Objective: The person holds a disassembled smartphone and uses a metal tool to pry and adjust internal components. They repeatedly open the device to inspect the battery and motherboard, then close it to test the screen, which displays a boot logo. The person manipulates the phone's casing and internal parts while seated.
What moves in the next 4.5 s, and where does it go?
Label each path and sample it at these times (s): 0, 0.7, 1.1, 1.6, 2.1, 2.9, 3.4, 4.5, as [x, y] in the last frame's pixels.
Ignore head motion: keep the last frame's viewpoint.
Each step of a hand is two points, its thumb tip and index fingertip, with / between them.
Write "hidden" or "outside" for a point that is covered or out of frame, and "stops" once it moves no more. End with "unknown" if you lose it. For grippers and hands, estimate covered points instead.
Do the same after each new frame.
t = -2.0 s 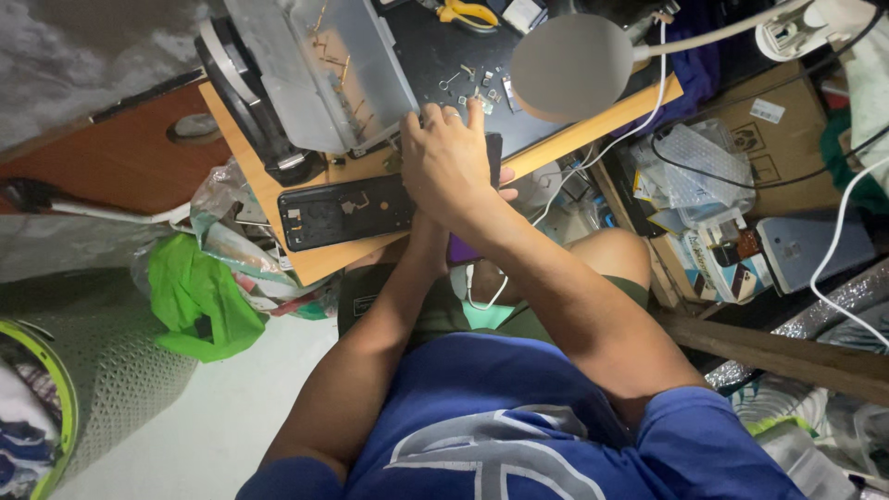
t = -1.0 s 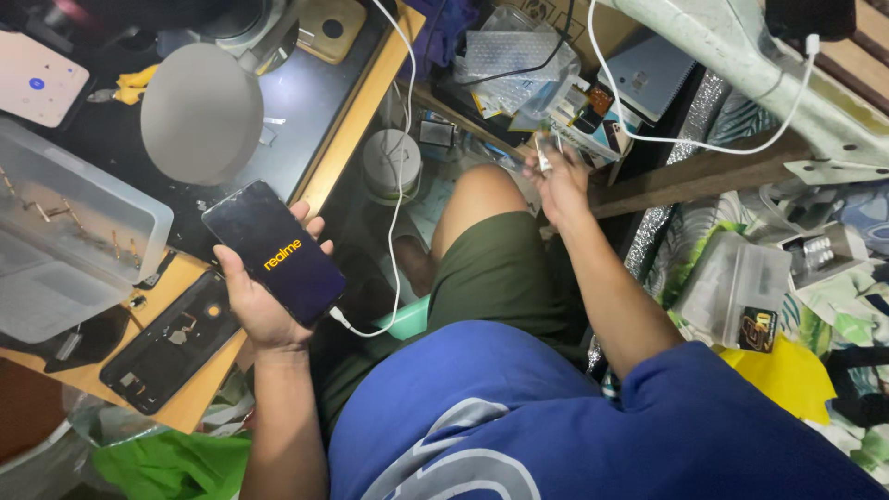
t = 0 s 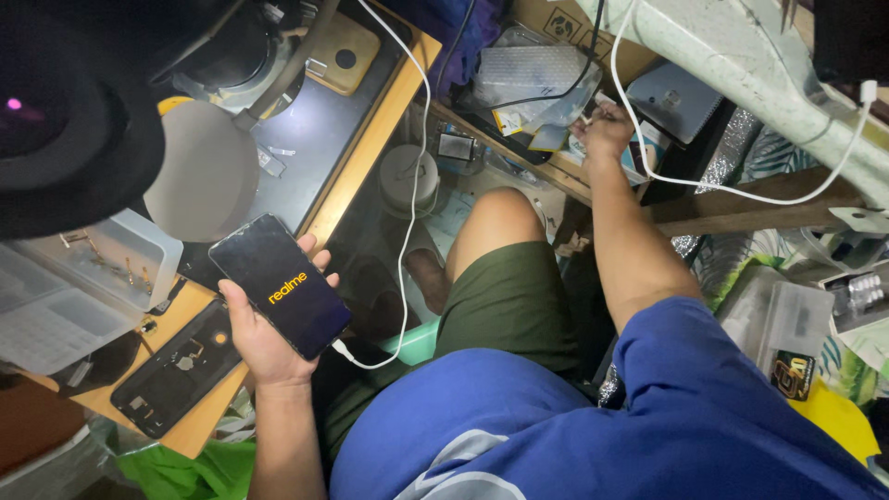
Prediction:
realme smartphone with back removed: [281, 286] [289, 283] [290, 285] [274, 281] [244, 267] [241, 256] [241, 258] [238, 282]
white charging cable: [413, 222] [397, 231] [385, 235] [370, 242] [354, 239] [352, 238] [351, 240] [361, 236]
left hand: [218, 283]/[279, 237] [226, 274]/[293, 233] [225, 278]/[297, 235] [202, 276]/[284, 227] [163, 267]/[248, 216] [161, 252]/[249, 211] [162, 254]/[242, 211] [169, 290]/[220, 236]
right hand: [595, 102]/[599, 95] [591, 95]/[594, 94] [543, 143]/[537, 140] [392, 254]/[388, 244] [466, 221]/[463, 211] [443, 264]/[446, 257] [441, 265]/[445, 257] [376, 286]/[368, 260]

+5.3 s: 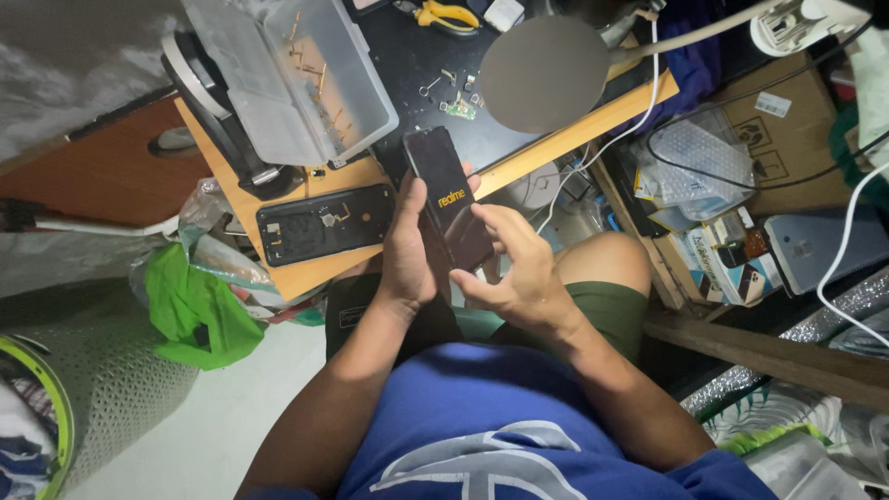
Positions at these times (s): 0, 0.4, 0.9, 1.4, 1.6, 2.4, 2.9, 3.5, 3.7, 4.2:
realme smartphone with back removed: [449, 199] [449, 197] [438, 184] [438, 181] [440, 183] [441, 181] [440, 184] [442, 186] stops
white charging cable: [551, 206] [562, 208] [563, 202] [559, 199] [558, 200] [555, 196] [556, 199] [555, 200] [554, 201] [569, 195]
left hand: [410, 182]/[441, 156] [440, 196]/[433, 150] [421, 181]/[418, 136] [424, 178]/[417, 134] [429, 179]/[421, 134] [430, 183]/[420, 133] [432, 184]/[425, 135] [435, 188]/[428, 139] stops
right hand: [457, 277]/[474, 206] [473, 282]/[476, 217] [473, 291]/[484, 232] [475, 303]/[486, 247] [475, 302]/[488, 248] [478, 292]/[488, 249] stops

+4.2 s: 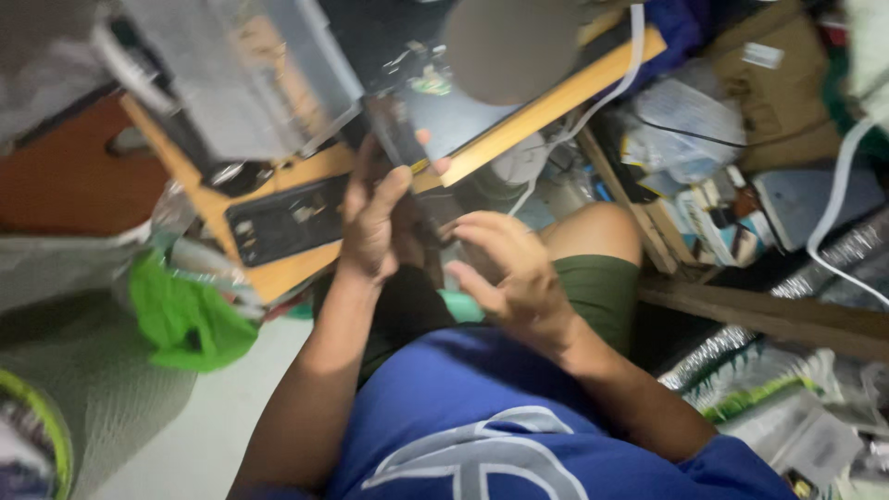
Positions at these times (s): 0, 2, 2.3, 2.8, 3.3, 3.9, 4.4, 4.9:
white charging cable: [539, 167] [525, 188] stops
metal tweezers: hidden hidden [562, 231] [538, 238] stops
left hand: [400, 172]/[390, 120] [387, 172]/[383, 115] [380, 175]/[388, 119] [373, 177]/[382, 118] [376, 176]/[385, 119] [378, 179]/[388, 122] [376, 179]/[387, 121] [387, 182]/[388, 122]

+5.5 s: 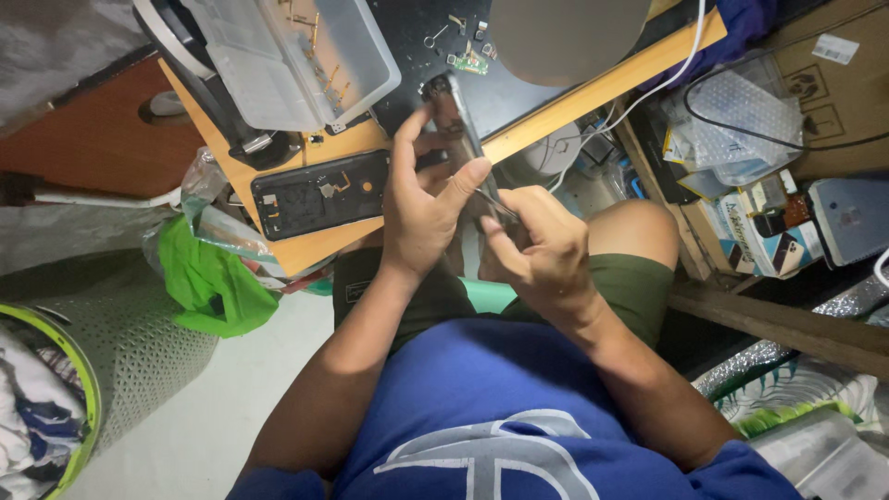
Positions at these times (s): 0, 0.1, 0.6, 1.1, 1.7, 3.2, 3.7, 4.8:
white charging cable: [574, 158] [575, 150] [575, 158] [608, 122] [603, 127] [592, 127] stops
metal tweezers: [497, 206] [510, 262] [526, 247] [583, 162] [534, 143] [527, 169] [559, 160] [528, 158]
left hand: [479, 166]/[432, 106] [473, 164]/[426, 105] [467, 169]/[466, 137] [465, 159]/[463, 135] [464, 160]/[459, 138] stops
right hand: [488, 220]/[494, 198] [498, 217]/[499, 199] [527, 205]/[515, 200] [582, 133]/[537, 153] [493, 137]/[494, 121] [482, 163]/[488, 150] [513, 152]/[521, 141] [498, 169]/[496, 156]

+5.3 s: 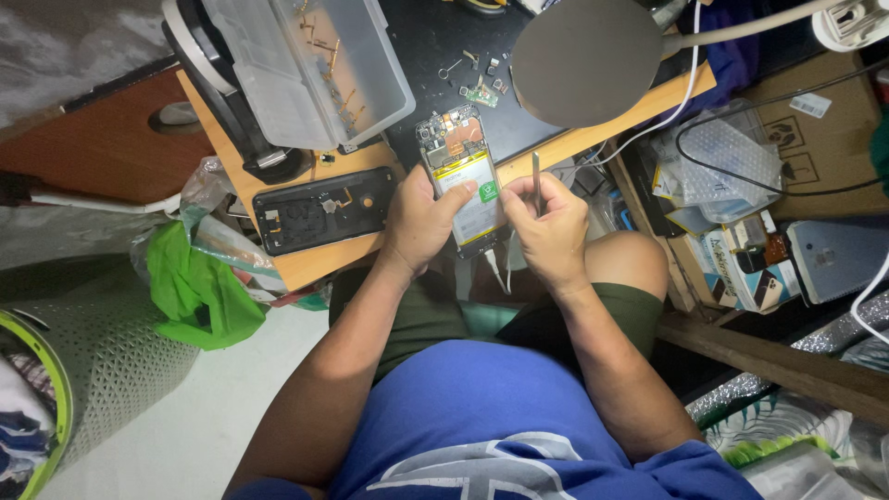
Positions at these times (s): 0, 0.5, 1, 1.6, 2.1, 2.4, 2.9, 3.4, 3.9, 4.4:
white charging cable: [593, 164] [593, 165] [595, 164] [597, 161] [597, 160] [597, 159] [599, 159] [606, 158] [585, 183] [588, 180]
metal tweezers: [536, 186] [523, 166] [520, 164] [516, 159] [510, 141] [509, 137] [506, 134] [530, 143] [539, 201] [552, 210]
left hand: [471, 184]/[468, 167] [471, 185]/[467, 167] [471, 185]/[468, 167] [471, 184]/[468, 166] [471, 184]/[468, 164] [472, 184]/[468, 164] [470, 185]/[469, 164] [471, 185]/[473, 151] [469, 176]/[463, 139] [508, 217]/[466, 174]
right hand: [505, 193]/[507, 194] [502, 177]/[504, 167] [502, 174]/[503, 170] [500, 170]/[502, 165] [494, 149]/[498, 146] [497, 142]/[499, 144] [495, 147]/[493, 146] [517, 163]/[506, 163] [520, 229]/[515, 215] [520, 232]/[512, 215]

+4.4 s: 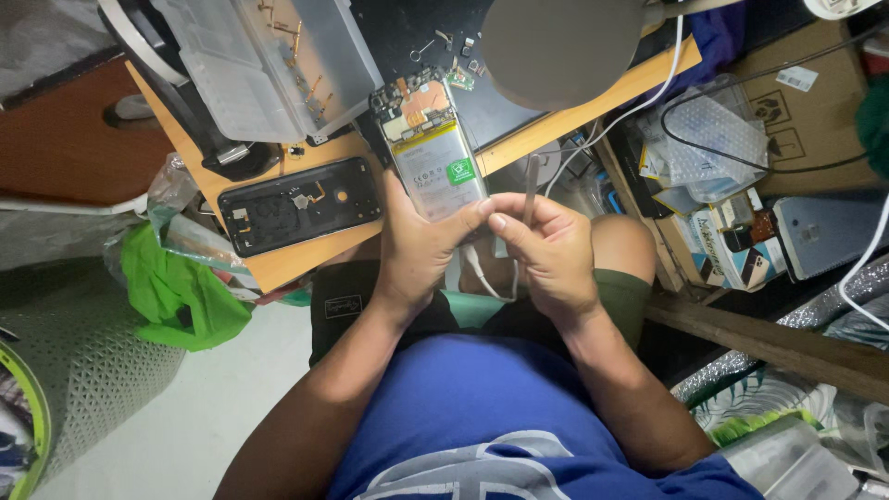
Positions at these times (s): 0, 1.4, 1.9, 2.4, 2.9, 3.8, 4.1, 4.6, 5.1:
realme smartphone with back removed: [432, 157] [440, 159] [445, 162] [453, 169] [453, 175] [476, 188] [478, 191] [476, 201] [477, 205]
white charging cable: [564, 165] [559, 169] [560, 168] [563, 167] [561, 168] [577, 152] stops
metal tweezers: [531, 197] [529, 197] [530, 197] [531, 195] [537, 192] [557, 152] stops
left hand: [485, 206]/[440, 163] [480, 209]/[441, 159] [482, 214]/[444, 159] [486, 225]/[449, 153] [487, 226]/[452, 166] [502, 246]/[476, 179] [501, 250]/[476, 180] [500, 258]/[476, 188] [498, 257]/[472, 188]
right hand: [499, 221]/[490, 204] [497, 221]/[490, 210] [497, 226]/[492, 215] [505, 227]/[498, 217] [504, 207]/[496, 205] [522, 171]/[506, 172] stops

